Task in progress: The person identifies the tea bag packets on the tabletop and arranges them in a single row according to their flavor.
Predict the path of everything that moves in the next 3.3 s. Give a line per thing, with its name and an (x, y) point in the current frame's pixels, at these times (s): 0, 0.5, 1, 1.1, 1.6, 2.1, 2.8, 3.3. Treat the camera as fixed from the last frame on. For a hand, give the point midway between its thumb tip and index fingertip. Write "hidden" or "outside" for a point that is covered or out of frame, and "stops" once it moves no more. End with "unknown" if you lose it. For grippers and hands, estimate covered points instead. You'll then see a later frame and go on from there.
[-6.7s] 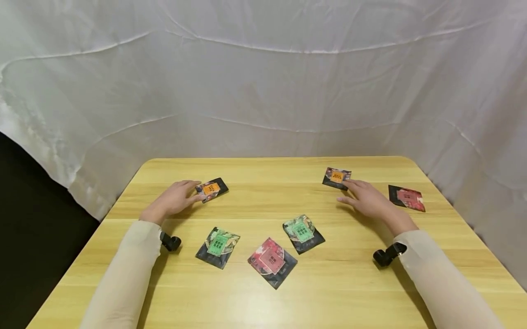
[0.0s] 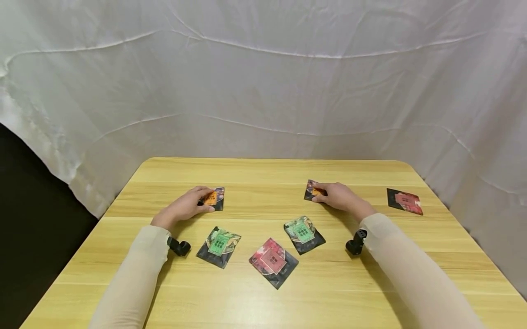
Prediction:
orange tea bag packet: (317, 192) (309, 194) (299, 196) (297, 196) (287, 197) (280, 199) (265, 201) (259, 200)
right hand: (314, 191) (304, 193) (295, 195) (293, 196) (283, 198) (275, 199) (260, 202) (254, 200)

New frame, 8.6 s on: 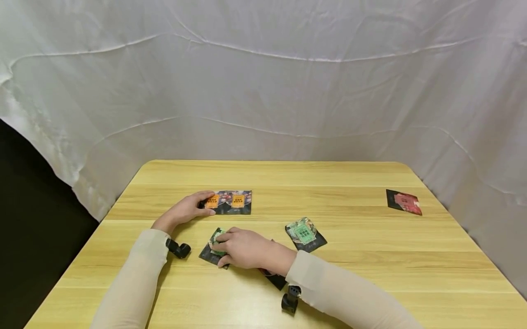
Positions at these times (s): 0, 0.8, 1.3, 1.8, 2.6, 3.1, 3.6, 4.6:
green tea bag packet: (221, 249) (226, 245) (233, 239) (242, 236) (256, 228) (260, 225) (265, 221) (269, 209)
right hand: (216, 257) (223, 251) (229, 246) (236, 242) (253, 231) (258, 227) (261, 222) (266, 211)

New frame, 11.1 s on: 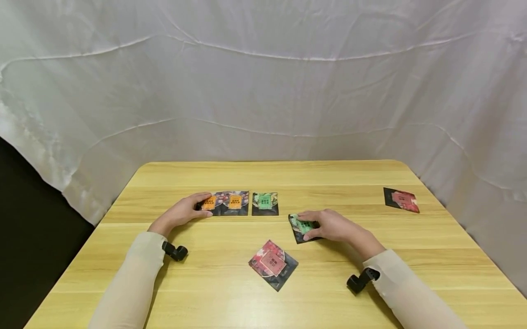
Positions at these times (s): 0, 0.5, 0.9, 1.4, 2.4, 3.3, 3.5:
green tea bag packet: (306, 228) (304, 222) (300, 217) (298, 214) (294, 206) (291, 202) (291, 202)
right hand: (300, 227) (299, 222) (296, 217) (293, 214) (288, 207) (286, 203) (286, 202)

